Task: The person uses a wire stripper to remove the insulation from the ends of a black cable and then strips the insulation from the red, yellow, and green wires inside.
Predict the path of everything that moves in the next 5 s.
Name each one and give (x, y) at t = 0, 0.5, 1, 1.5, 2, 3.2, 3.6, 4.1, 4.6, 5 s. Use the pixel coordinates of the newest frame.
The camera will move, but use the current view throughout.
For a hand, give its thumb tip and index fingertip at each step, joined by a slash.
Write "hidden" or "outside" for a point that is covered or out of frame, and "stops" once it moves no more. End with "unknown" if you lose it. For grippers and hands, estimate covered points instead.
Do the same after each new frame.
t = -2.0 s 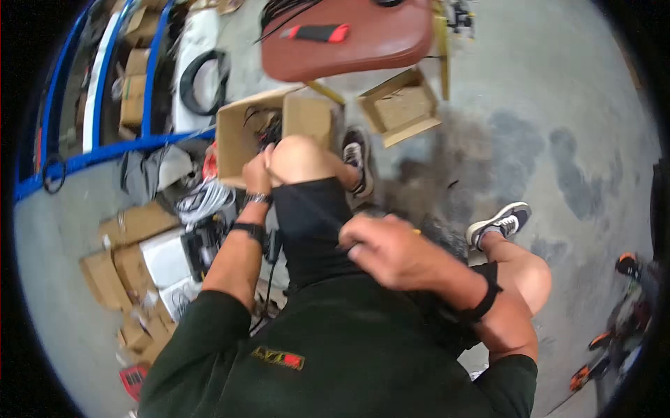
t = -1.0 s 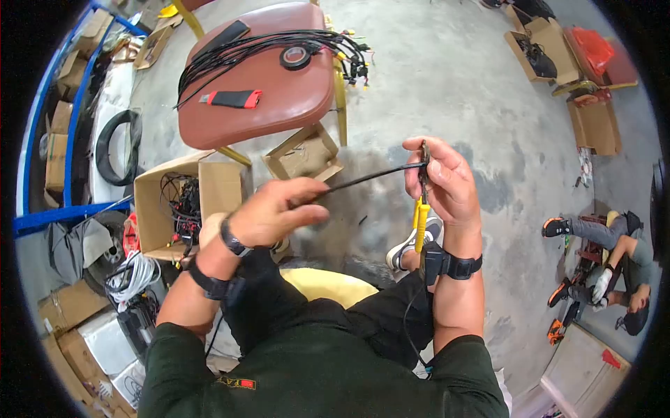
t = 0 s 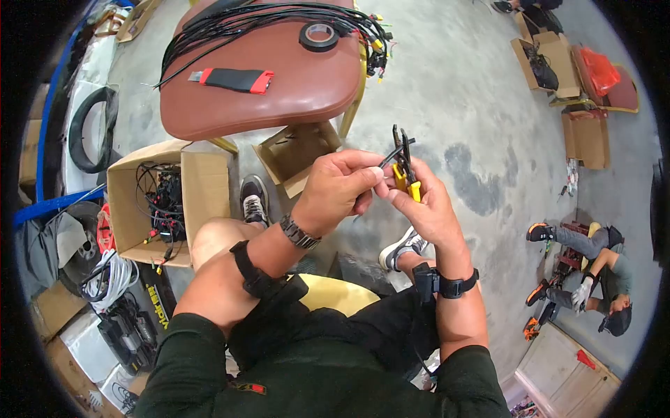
yellow-handled wire stripper: (406, 172) (407, 174) (401, 180) (396, 185) (397, 186) (403, 216) (404, 215) (407, 214) (413, 225) (410, 217)
short black cable with blue connector: (381, 166) (386, 170) (384, 171) (381, 173) (381, 173) (378, 200) (377, 200) (377, 194) (386, 205) (378, 195)
left hand: (377, 173)/(385, 162) (387, 179)/(388, 174) (387, 178)/(388, 173) (383, 177)/(385, 178) (384, 178)/(384, 176) (389, 209)/(392, 202) (388, 208)/(394, 201) (396, 207)/(399, 198) (395, 215)/(400, 210) (396, 206)/(400, 201)
right hand: (391, 194)/(395, 156) (400, 191)/(395, 165) (396, 198)/(389, 172) (390, 204)/(383, 176) (390, 201)/(391, 167) (386, 234)/(393, 197) (381, 237)/(395, 195) (384, 231)/(395, 189) (390, 228)/(399, 198) (385, 232)/(396, 195)

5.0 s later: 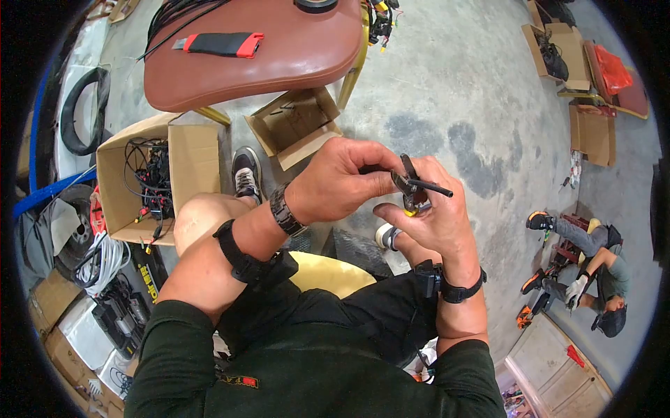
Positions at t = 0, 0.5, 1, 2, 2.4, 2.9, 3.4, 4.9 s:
yellow-handled wire stripper: (414, 198) (409, 196) (409, 190) (413, 167) (413, 169) (418, 176) (409, 161) (417, 173)
short black cable with blue connector: (377, 170) (373, 168) (374, 165) (381, 155) (386, 158) (391, 169) (367, 149) (387, 167)
left hand: (397, 183)/(402, 178) (391, 183)/(396, 176) (396, 177)/(400, 170) (400, 160)/(403, 155) (396, 166)/(400, 163) (398, 170)/(402, 169) (389, 156)/(388, 152) (399, 176)/(400, 170)
right hand: (384, 212)/(398, 171) (378, 214)/(395, 160) (378, 218)/(395, 144) (419, 167)/(415, 120) (419, 171)/(416, 120) (422, 171)/(416, 130) (402, 171)/(406, 134) (410, 156)/(412, 119)

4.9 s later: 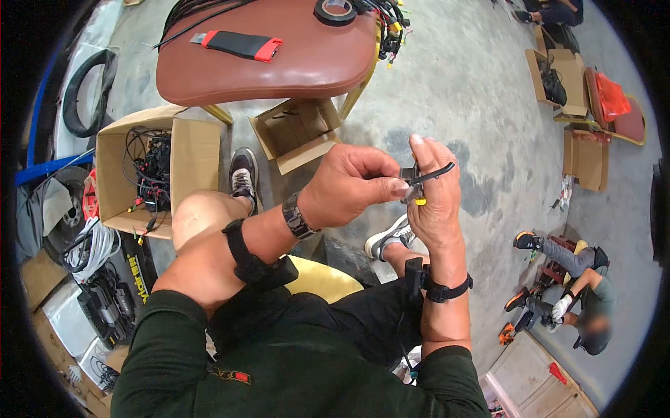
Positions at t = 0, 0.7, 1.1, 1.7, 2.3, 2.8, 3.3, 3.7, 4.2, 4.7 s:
yellow-handled wire stripper: (416, 188) (410, 181) (419, 192) (408, 178) (414, 200) (407, 176) (414, 201) (410, 208) (390, 218) (330, 252)
short black cable with blue connector: (389, 181) (374, 166) (397, 189) (372, 167) (392, 194) (370, 163) (393, 191) (389, 189) (349, 177) (301, 178)
left hand: (400, 190)/(401, 185) (395, 178)/(395, 169) (405, 197)/(404, 192) (395, 177)/(394, 173) (401, 201)/(401, 202) (392, 171)/(393, 164) (399, 200)/(398, 195) (396, 197)/(393, 195) (343, 182)/(326, 177) (308, 147)/(286, 159)
right hand: (410, 172)/(416, 138) (414, 184)/(415, 150) (414, 179)/(417, 146) (408, 186)/(410, 154) (408, 180)/(412, 151) (408, 185)/(409, 150) (401, 191)/(412, 153) (388, 221)/(400, 183) (378, 218)/(383, 185) (319, 253)/(323, 239)

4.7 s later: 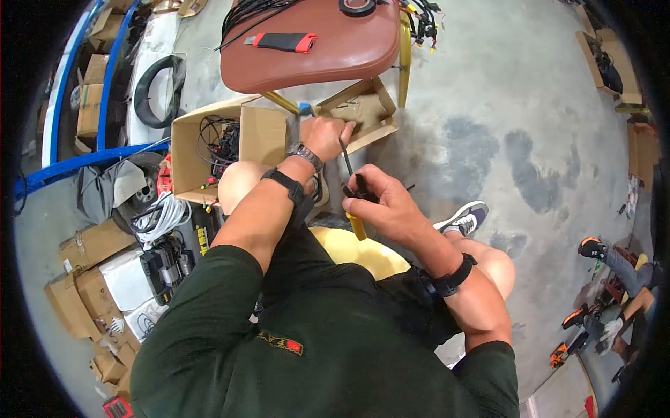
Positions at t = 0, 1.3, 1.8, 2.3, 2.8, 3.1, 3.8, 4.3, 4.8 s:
yellow-handled wire stripper: (358, 207) (433, 158) (396, 145) (383, 122) (383, 119) (379, 102) (348, 93) (389, 118) (515, 108)
short black cable with blue connector: (342, 146) (347, 105) (388, 132) (394, 107) (390, 104) (372, 86) (334, 78) (388, 98) (421, 127)
left hand: (354, 124)/(337, 136) (372, 126)/(368, 148) (396, 152)/(394, 164) (386, 133)/(376, 143) (387, 134)/(385, 138) (380, 122)/(383, 125) (352, 106)/(359, 111) (390, 128)/(392, 144) (423, 154)/(417, 162)
right hand: (346, 206)/(353, 195) (442, 116)/(432, 116) (419, 116)/(405, 110) (400, 123)/(402, 116) (398, 116)/(399, 115) (394, 79)/(395, 79) (363, 65)/(365, 51) (385, 145)/(391, 111) (485, 125)/(498, 94)

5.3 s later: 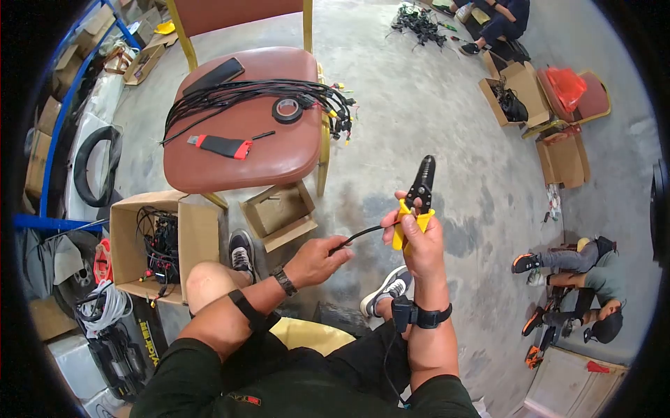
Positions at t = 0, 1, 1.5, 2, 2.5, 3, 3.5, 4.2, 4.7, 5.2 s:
yellow-handled wire stripper: (418, 201) (395, 212) (423, 195) (419, 190) (414, 188) (399, 192) (408, 190) (414, 193) (402, 190) (394, 194)
short black cable with blue connector: (351, 238) (369, 243) (366, 220) (368, 222) (367, 223) (356, 210) (361, 220) (352, 199) (366, 220) (370, 237)
left hand: (351, 255)/(347, 250) (364, 247)/(369, 248) (362, 224)/(367, 223) (367, 226)/(370, 225) (368, 228)/(373, 228) (356, 214)/(360, 213) (363, 226)/(363, 225) (352, 203)/(357, 204) (364, 223)/(369, 226) (368, 240)/(371, 244)
right hand: (406, 214)/(399, 194) (386, 225)/(377, 205) (398, 213)/(407, 186) (393, 208)/(402, 183) (390, 206)/(398, 182) (379, 209)/(385, 187) (382, 206)/(392, 183) (395, 205)/(399, 187) (379, 216)/(383, 190) (375, 216)/(378, 194)

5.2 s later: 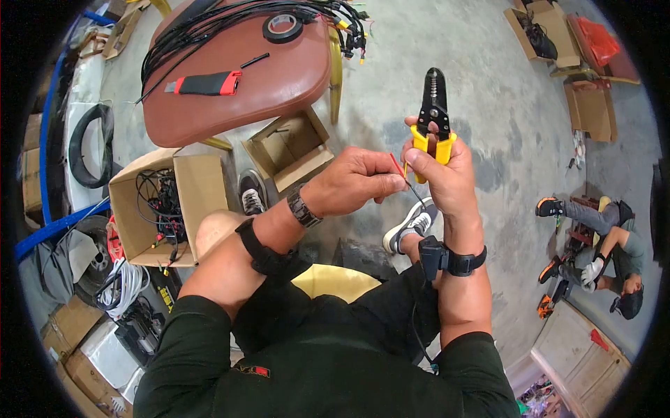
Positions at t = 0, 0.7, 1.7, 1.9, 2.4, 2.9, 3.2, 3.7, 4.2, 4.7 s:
yellow-handled wire stripper: (433, 123) (409, 133) (397, 145) (396, 148) (394, 151) (390, 150) stops
short black cable with blue connector: (403, 179) (354, 118) (367, 122) stops
left hand: (401, 184)/(404, 187) (352, 118)/(367, 120) (367, 129)/(366, 121) (367, 130)/(366, 123) (368, 130)/(366, 124) (367, 127)/(364, 123) (366, 127)/(364, 123) (366, 127)/(364, 122) (367, 126)/(364, 123) (366, 132)/(363, 121)
right hand: (409, 152)/(411, 122) (408, 147)/(397, 133) (398, 167)/(387, 148) (397, 168)/(385, 148) (392, 174)/(384, 149) (388, 174)/(384, 148) (387, 176)/(384, 145) (386, 173)/(382, 144) (387, 175)/(385, 143) (392, 172)/(394, 131)

